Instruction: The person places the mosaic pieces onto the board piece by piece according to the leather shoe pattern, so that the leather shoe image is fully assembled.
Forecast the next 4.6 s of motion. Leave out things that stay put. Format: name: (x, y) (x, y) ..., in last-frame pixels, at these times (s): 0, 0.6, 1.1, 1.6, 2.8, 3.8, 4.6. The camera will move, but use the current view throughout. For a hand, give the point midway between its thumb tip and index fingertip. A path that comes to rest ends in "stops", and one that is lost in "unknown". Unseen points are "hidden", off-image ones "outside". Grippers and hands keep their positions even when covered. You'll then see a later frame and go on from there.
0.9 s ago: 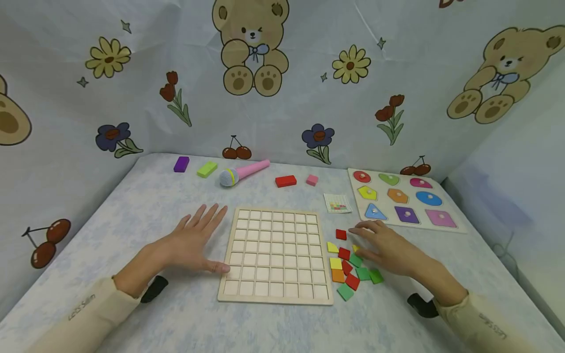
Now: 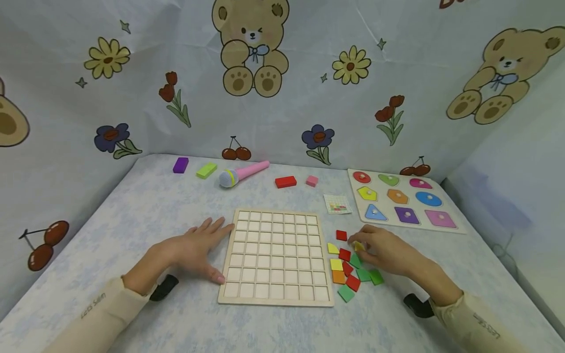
yellow curved mosaic tile: (358, 246) (345, 237) (298, 231) (260, 243) (251, 249) stops
right hand: (356, 254) (347, 243) (301, 235) (265, 244) (265, 254) (331, 249) (334, 247)

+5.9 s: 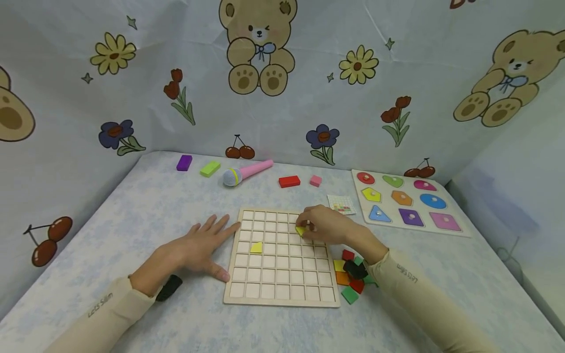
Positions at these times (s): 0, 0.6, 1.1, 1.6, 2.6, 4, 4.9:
yellow curved mosaic tile: (300, 230) (285, 244) (281, 246) (281, 250) stops
yellow square mosaic tile: (339, 266) (339, 266) (339, 266) (339, 266) (339, 266) (340, 266) (296, 252)
right hand: (301, 234) (286, 250) (282, 249) (285, 257) (306, 248) (345, 268) (302, 253)

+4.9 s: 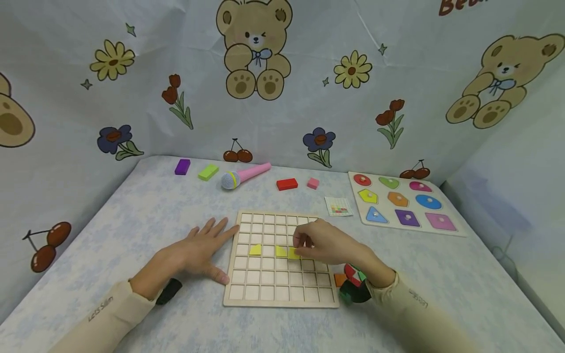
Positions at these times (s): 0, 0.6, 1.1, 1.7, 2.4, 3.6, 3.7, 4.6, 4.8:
yellow square mosaic tile: (294, 253) (269, 260) stops
orange square mosaic tile: (339, 279) (339, 279) (339, 279) (339, 279) (340, 278) (295, 258) (287, 257) (253, 263) (253, 263)
right hand: (300, 253) (276, 259) (276, 266) (323, 269) (342, 282) (297, 264) (289, 262) (260, 271) (268, 271)

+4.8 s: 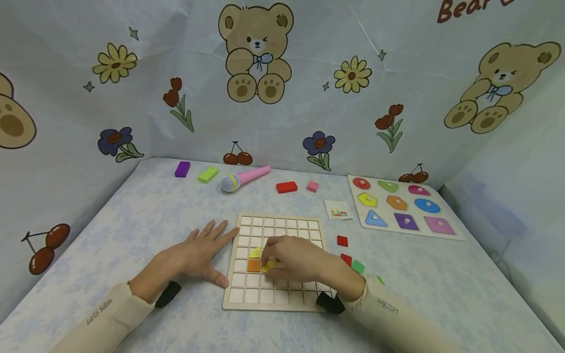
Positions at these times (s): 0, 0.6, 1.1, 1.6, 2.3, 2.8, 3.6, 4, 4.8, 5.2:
teal green square mosaic tile: hidden (366, 283) (366, 282) (367, 280) (351, 269) (311, 270) (256, 280) stops
right hand: (268, 274) (319, 268) (352, 277) (368, 285) (353, 274) (314, 276) (260, 286) (260, 290) (296, 263) (326, 242)

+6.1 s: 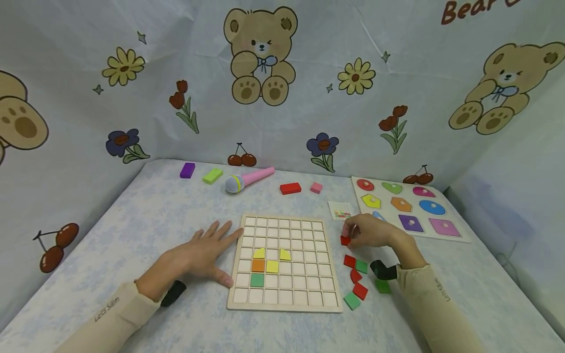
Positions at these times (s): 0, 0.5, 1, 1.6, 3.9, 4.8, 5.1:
red square mosaic tile: (345, 240) (334, 237) (304, 257) (276, 282) (271, 281) stops
red square mosaic tile: (350, 261) (350, 261) (350, 261) (350, 261) (349, 260) (315, 267) (294, 279)
right hand: (350, 244) (340, 243) (308, 265) (282, 285) (348, 264) (314, 273) (294, 285)

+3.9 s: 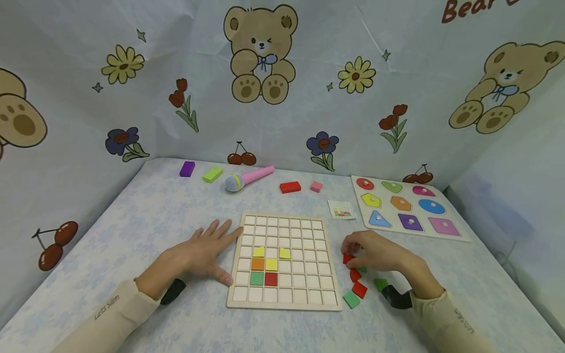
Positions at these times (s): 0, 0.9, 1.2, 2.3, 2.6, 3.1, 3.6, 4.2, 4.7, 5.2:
red square mosaic tile: (349, 259) (315, 266) (293, 278) (283, 280) stops
bright green square mosaic tile: (381, 284) (381, 284) (381, 284) (381, 284) (381, 284) (381, 284) (381, 284) (384, 286) (365, 275) (319, 274)
right hand: (348, 263) (314, 272) (294, 284) (284, 284) (289, 288) (317, 294) (352, 291) (386, 293) (367, 282) (323, 280)

